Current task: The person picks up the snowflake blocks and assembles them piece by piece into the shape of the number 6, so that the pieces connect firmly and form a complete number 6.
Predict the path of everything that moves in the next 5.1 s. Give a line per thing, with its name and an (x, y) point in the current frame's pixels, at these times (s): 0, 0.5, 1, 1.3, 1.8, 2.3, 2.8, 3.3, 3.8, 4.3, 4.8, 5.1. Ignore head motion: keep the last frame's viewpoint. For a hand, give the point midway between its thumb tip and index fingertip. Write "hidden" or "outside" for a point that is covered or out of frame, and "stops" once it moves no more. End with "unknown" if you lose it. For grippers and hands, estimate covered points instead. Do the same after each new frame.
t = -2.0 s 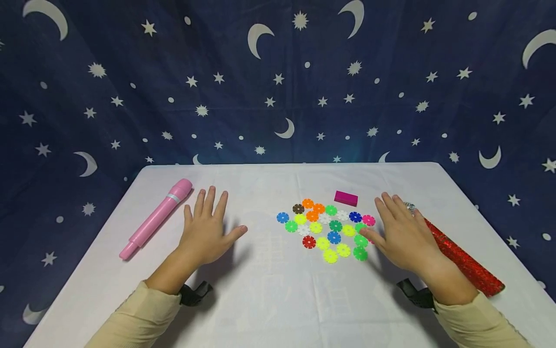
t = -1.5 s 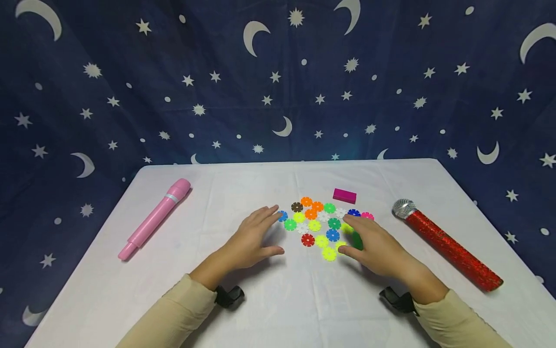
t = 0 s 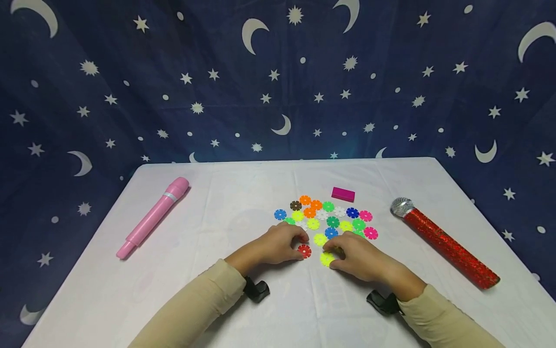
red snowflake block: (304, 250) (303, 253) (296, 253) (292, 244) (291, 237) (294, 237) (294, 239) (289, 235) (281, 234) stops
yellow snowflake block: (328, 259) (328, 258) (329, 258) (325, 247) (314, 236) (307, 237) (305, 239) (301, 235) (294, 234) stops
left hand: (308, 252) (307, 255) (299, 257) (293, 244) (292, 239) (296, 239) (297, 242) (297, 238) (290, 239) stops
right hand: (328, 261) (328, 260) (331, 263) (327, 250) (317, 241) (309, 241) (307, 242) (310, 237) (322, 241) (320, 243) stops

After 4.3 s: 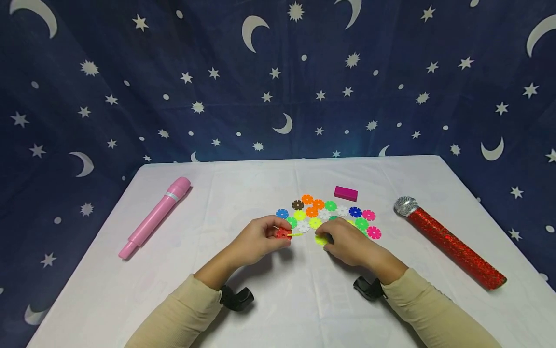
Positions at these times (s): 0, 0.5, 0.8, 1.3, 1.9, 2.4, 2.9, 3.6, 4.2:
red snowflake block: (281, 233) (282, 234) (282, 234) (280, 233) (278, 231) (278, 232) (277, 232) (278, 235) (267, 235)
yellow snowflake block: (295, 235) (296, 237) (295, 237) (295, 234) (295, 233) (294, 233) (290, 231) (287, 234) (277, 235)
yellow snowflake block: (321, 239) (322, 239) (324, 242) (311, 230) (308, 233) (306, 233) (302, 233) (299, 233) (288, 233)
right hand: (322, 243) (322, 241) (320, 244) (312, 232) (311, 235) (309, 235) (310, 236) (308, 236) (331, 233)

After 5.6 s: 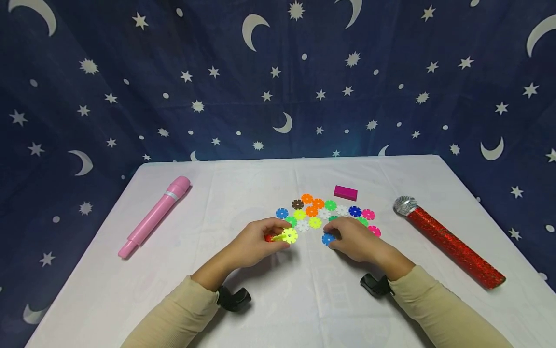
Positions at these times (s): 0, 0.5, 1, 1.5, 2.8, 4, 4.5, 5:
red snowflake block: (268, 238) (269, 238) (277, 254) stops
yellow snowflake block: (290, 236) (290, 234) (292, 231) (290, 228) (281, 224) (282, 229) stops
blue snowflake block: (328, 239) (325, 233) (309, 230) (304, 227) (292, 220) (294, 224) stops
left hand: (292, 238) (293, 236) (296, 234) (295, 231) (292, 226) (291, 231) stops
right hand: (328, 239) (325, 240) (310, 235) (308, 232) (317, 227) (316, 227) (313, 221) (311, 225)

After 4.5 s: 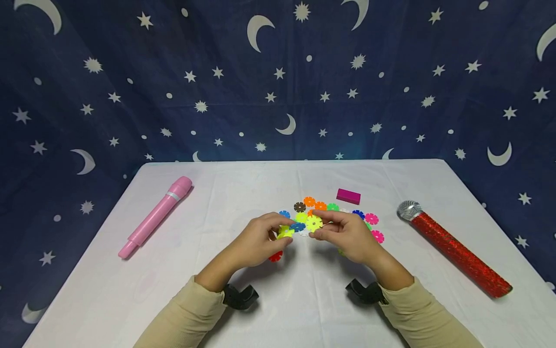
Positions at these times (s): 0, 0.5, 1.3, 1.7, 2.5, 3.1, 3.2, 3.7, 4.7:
red snowflake block: (276, 256) (276, 255) (270, 259) (267, 260) (272, 266) (274, 274) (275, 274) (275, 275) (277, 278)
yellow snowflake block: (286, 232) (286, 232) (284, 233) (275, 230) (275, 245) (275, 256) stops
blue snowflake block: (298, 226) (298, 228) (297, 230) (285, 228) (285, 232) (283, 236) (283, 236) (283, 236) hidden
yellow snowflake block: (314, 223) (312, 226) (308, 228) (297, 225) (294, 229) stops
white snowflake block: (306, 230) (306, 230) (306, 230) (306, 230) (310, 239) (312, 247) (311, 247) (315, 246) (307, 230)
right hand: (315, 225) (314, 228) (311, 230) (316, 230) (312, 246) (316, 245) (314, 245) (315, 248) (309, 233)

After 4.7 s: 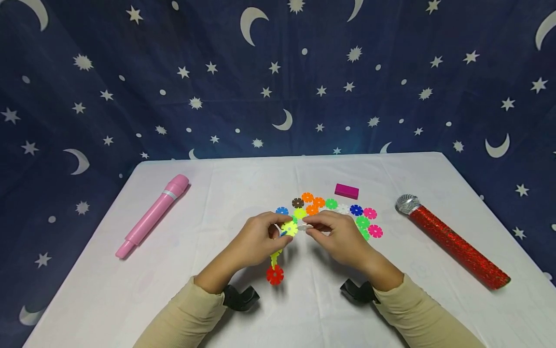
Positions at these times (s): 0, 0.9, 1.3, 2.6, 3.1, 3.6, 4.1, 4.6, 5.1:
red snowflake block: (275, 276) (275, 277) (291, 275) (292, 279) (291, 277) (293, 281) (285, 276) (276, 276) (281, 275)
yellow snowflake block: (275, 263) (275, 265) (286, 264) (286, 268) (285, 267) (287, 271) (280, 267) (273, 265) (275, 264)
yellow snowflake block: (289, 228) (291, 232) (286, 228) (287, 231) (285, 230) (285, 231) (284, 230) (282, 229) (273, 225)
white snowflake block: (305, 227) (301, 232) (296, 223) (295, 230) (295, 231) (294, 231) (294, 232) (287, 226) (281, 221)
dark green snowflake block: (336, 219) (336, 219) (336, 219) (329, 222) (326, 223) (311, 223) (309, 227) (305, 227) (293, 217)
left hand: (294, 232) (295, 235) (294, 231) (298, 237) (297, 235) (299, 236) (298, 237) (296, 232) (292, 217)
right hand: (307, 230) (306, 235) (319, 222) (332, 223) (328, 225) (316, 223) (312, 226) (308, 226) (326, 226)

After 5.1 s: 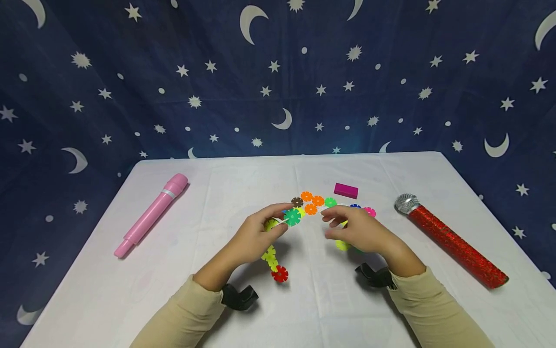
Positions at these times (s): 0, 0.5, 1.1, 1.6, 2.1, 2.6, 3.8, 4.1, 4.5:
red snowflake block: (280, 275) (279, 274) (289, 288) (288, 290) (289, 291) (290, 292) (288, 292) (280, 290) (288, 292)
yellow snowflake block: (274, 264) (272, 263) (280, 276) (279, 278) (281, 280) (282, 281) (280, 281) (273, 280) (279, 281)
yellow snowflake block: (269, 253) (267, 253) (272, 266) (273, 268) (273, 268) (274, 269) (272, 268) (266, 267) (271, 269)
yellow snowflake block: (342, 245) (342, 245) (337, 232) (337, 231) (336, 229) (311, 226) (306, 226) stops
left hand: (292, 216) (290, 215) (294, 225) (296, 229) unknown
right hand: (326, 225) (338, 240) (339, 235) (338, 230) (334, 233) (314, 228) stops

